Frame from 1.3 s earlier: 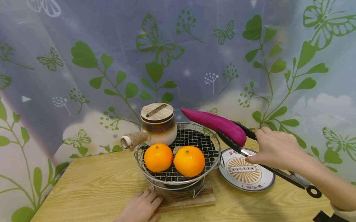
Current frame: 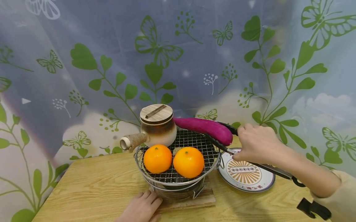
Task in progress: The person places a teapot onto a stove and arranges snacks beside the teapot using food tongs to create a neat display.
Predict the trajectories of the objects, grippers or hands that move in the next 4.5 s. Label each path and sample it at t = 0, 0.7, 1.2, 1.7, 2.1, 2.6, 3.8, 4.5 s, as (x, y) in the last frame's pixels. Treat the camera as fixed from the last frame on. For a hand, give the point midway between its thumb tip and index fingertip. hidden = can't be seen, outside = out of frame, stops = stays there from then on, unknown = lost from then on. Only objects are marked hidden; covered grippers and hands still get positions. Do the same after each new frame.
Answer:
black and steel food tongs: (234, 154) (231, 154) (233, 157) (231, 160) (226, 159) (226, 160) (248, 168) hidden
right hand: (237, 147) (235, 148) (234, 149) (233, 152) (227, 154) (227, 154) (243, 151) unknown

